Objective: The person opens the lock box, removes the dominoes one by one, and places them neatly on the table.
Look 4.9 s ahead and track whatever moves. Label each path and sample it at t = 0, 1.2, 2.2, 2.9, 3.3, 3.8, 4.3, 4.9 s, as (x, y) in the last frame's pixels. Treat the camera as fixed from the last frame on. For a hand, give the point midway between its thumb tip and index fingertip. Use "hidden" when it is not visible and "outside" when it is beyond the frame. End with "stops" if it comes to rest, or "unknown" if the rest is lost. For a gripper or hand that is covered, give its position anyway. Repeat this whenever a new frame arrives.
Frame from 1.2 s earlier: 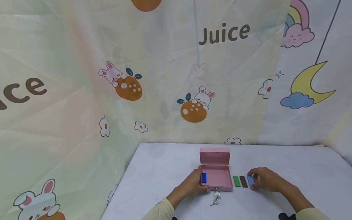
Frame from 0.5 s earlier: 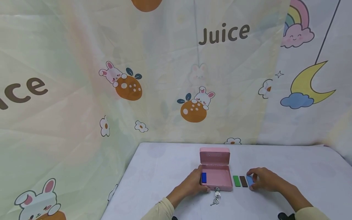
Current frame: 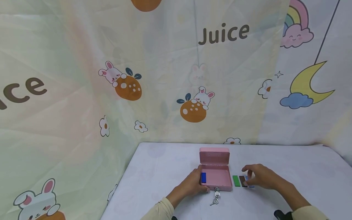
right hand: (245, 180) (207, 180) (203, 178) (204, 179) (204, 179) (204, 178) (206, 178) (208, 177)

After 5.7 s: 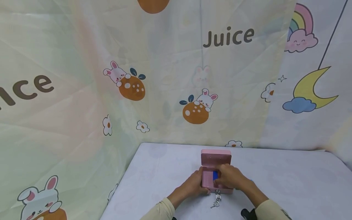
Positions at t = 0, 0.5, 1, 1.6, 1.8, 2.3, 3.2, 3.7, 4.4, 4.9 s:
dark blue domino: (216, 175) (219, 175) (223, 175) (226, 175) (226, 175) (231, 175) (241, 177) (246, 180) (251, 181) (254, 182)
right hand: (215, 180) (219, 179) (222, 179) (226, 180) (227, 179) (231, 179) (242, 180) (246, 183) (251, 185) (254, 186)

